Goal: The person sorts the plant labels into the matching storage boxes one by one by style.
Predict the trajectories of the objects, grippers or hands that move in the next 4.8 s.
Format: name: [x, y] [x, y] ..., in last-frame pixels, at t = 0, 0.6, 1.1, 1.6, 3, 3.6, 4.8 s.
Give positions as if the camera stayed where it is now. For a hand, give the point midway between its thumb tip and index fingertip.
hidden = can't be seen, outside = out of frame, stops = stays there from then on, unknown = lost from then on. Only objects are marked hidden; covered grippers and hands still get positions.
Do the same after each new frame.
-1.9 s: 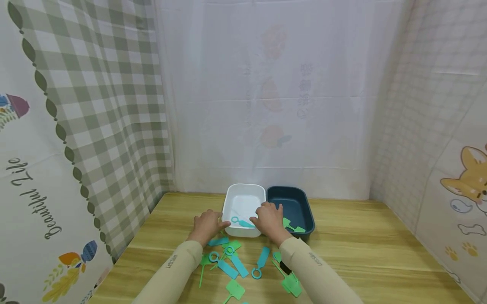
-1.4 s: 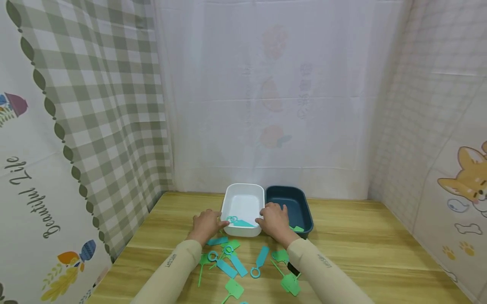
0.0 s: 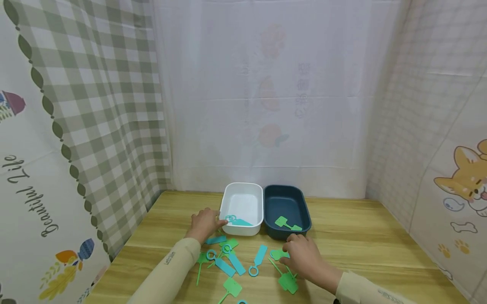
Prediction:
green T-shaped plant label: [279, 254] [279, 254] [279, 254] [278, 256] [276, 257] [273, 249] [279, 222]
right hand: [287, 260] [294, 272] [293, 267] [290, 264] [283, 264] [280, 253] [285, 227]

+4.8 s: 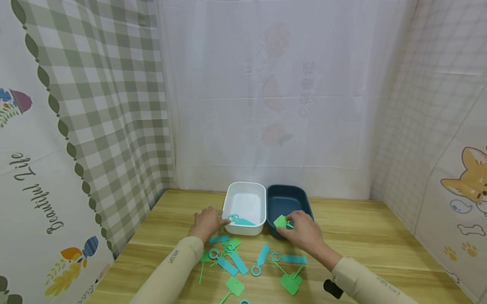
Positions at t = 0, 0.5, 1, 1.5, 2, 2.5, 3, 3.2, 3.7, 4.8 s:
green T-shaped plant label: [282, 222] [283, 213] [288, 206] [289, 206] [289, 209] [285, 223] stops
right hand: [288, 227] [291, 218] [294, 210] [296, 210] [296, 212] [298, 214] [304, 219] [307, 223] [315, 241] [307, 264]

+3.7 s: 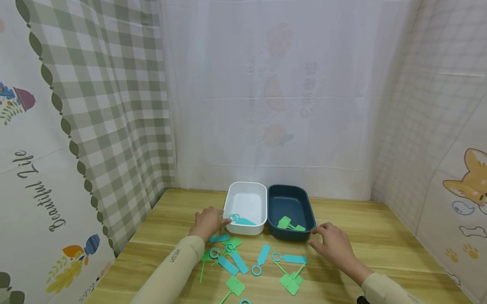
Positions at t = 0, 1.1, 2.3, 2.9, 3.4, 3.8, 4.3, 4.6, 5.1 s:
blue ring-top plant label: [291, 258] [291, 259] [294, 250] [293, 248] [289, 242] [284, 233] [274, 219] [272, 209] [259, 204]
right hand: [316, 242] [308, 264] [312, 257] [311, 255] [307, 250] [301, 242] [289, 229] [285, 219] [271, 214]

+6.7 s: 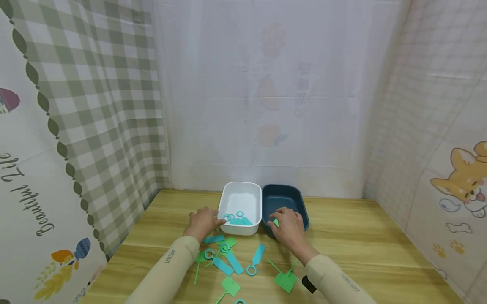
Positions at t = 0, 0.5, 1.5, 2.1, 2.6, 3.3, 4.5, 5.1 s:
green T-shaped plant label: [284, 279] [284, 279] [284, 279] [283, 280] [280, 278] [274, 274] [268, 259] [268, 242]
right hand: [274, 223] [281, 249] [299, 266] [299, 269] [297, 270] [292, 266] [288, 253] [290, 243]

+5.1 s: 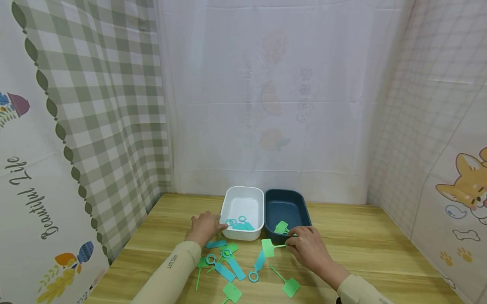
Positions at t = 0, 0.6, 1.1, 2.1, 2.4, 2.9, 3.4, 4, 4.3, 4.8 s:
green T-shaped plant label: [270, 247] [276, 229] [285, 219] [284, 227] stops
right hand: [292, 248] [298, 238] [305, 231] [304, 224] [304, 225] [293, 229] [275, 239] [258, 274] [251, 297] outside

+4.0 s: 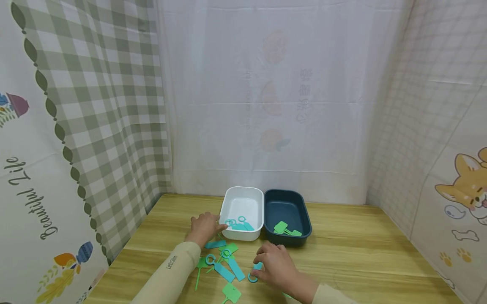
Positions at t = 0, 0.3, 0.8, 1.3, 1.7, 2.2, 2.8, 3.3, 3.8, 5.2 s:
blue ring-top plant label: hidden hidden outside outside [261, 294] [264, 296] [263, 294] [260, 288] [258, 262] [252, 210]
right hand: [257, 274] [251, 297] outside outside [265, 303] outside [279, 301] [277, 294] [273, 270] [262, 220]

